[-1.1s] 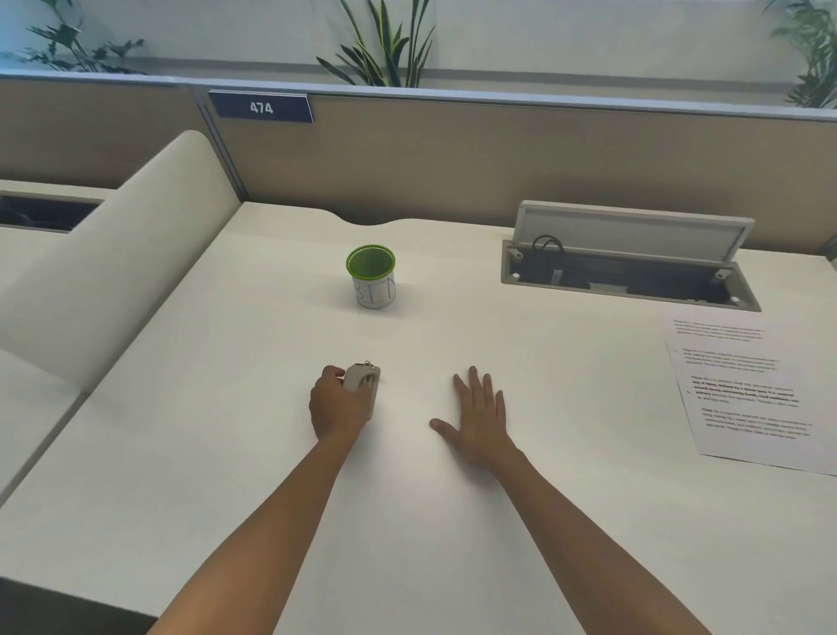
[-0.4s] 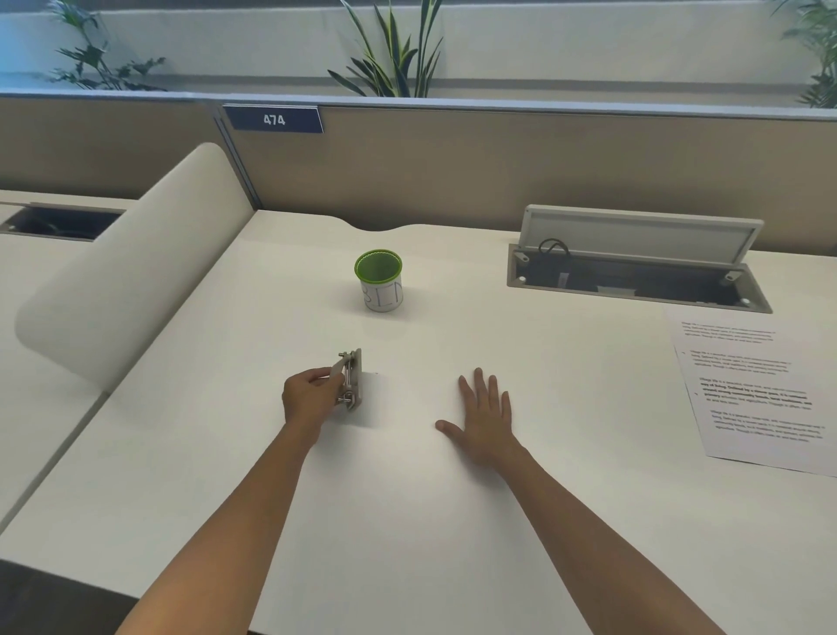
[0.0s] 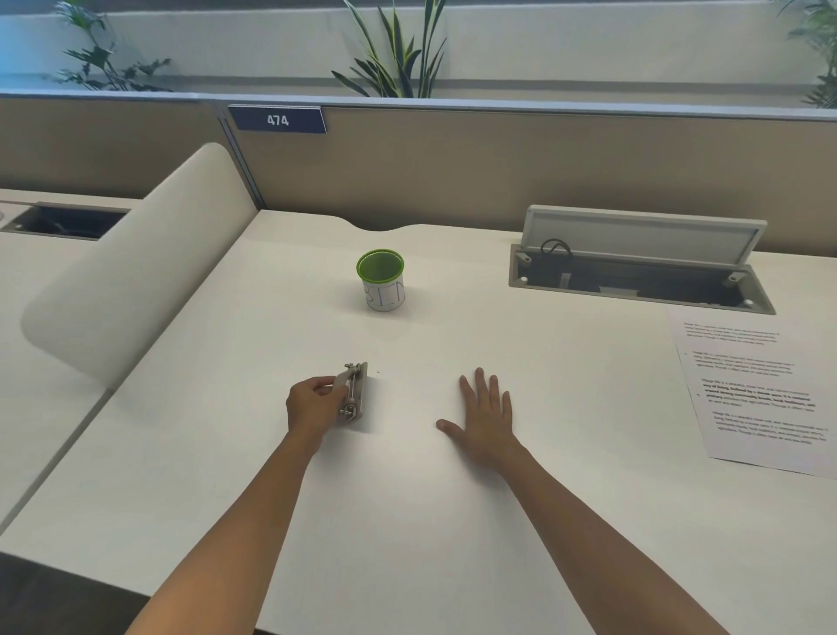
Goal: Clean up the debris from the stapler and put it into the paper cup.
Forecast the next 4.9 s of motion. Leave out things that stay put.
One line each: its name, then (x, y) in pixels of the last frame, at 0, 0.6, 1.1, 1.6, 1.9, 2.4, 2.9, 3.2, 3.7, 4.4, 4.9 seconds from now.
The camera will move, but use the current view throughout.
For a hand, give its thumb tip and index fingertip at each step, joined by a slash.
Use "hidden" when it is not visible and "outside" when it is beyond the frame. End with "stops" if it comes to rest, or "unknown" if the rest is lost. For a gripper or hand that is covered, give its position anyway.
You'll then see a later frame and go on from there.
grey metal hole punch (stapler): (354, 390) (376, 380) (392, 380) (396, 381) (394, 383) (354, 378) (323, 371) (326, 372) (327, 374) stops
left hand: (342, 390)/(339, 383) (365, 381)/(377, 380) (383, 385)/(390, 374) (388, 386)/(389, 374) (383, 387)/(386, 376) (342, 382)/(344, 371) (315, 366)/(312, 359) (314, 375)/(311, 361) (322, 373)/(310, 360) (376, 383)/(369, 372) (377, 367)/(373, 367)
right hand: (438, 419)/(466, 376) (432, 407)/(434, 391) (400, 405)/(401, 408) (405, 406)/(403, 412) (405, 409)/(404, 422) (428, 409)/(417, 401) (428, 402)/(433, 370) (426, 403)/(433, 370) (427, 402)/(433, 369) (403, 405)/(405, 405) (409, 400)/(407, 403)

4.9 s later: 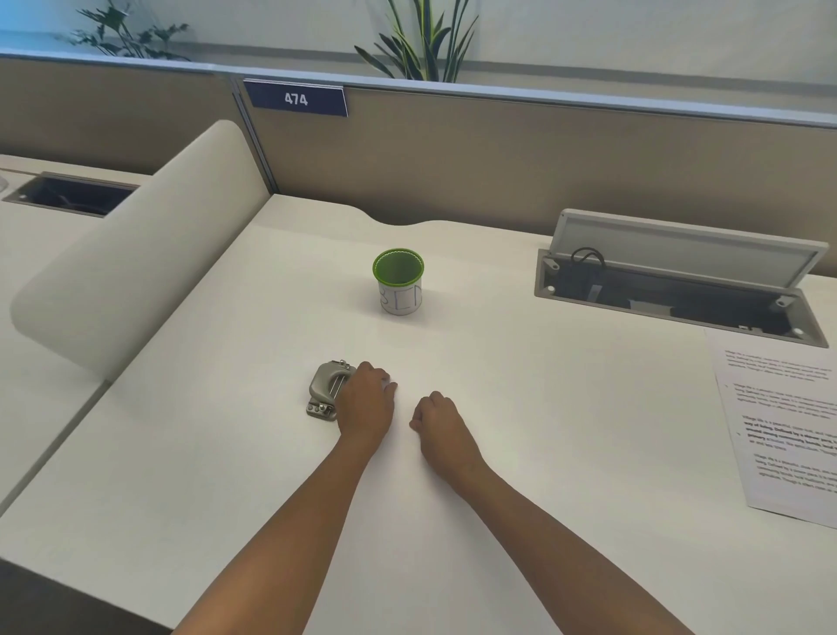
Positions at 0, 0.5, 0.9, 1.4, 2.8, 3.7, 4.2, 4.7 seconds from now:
left hand: (389, 378)/(384, 377) (384, 376)/(385, 380) (386, 359)/(390, 358) (379, 251)/(382, 256) (447, 411)/(418, 358) stops
right hand: (422, 416)/(419, 419) (423, 417)/(421, 419) (445, 411)/(441, 415) (442, 410)/(436, 407) (438, 291)/(428, 289) (446, 356)/(445, 354) (446, 357)/(444, 358) (446, 312)/(440, 311)

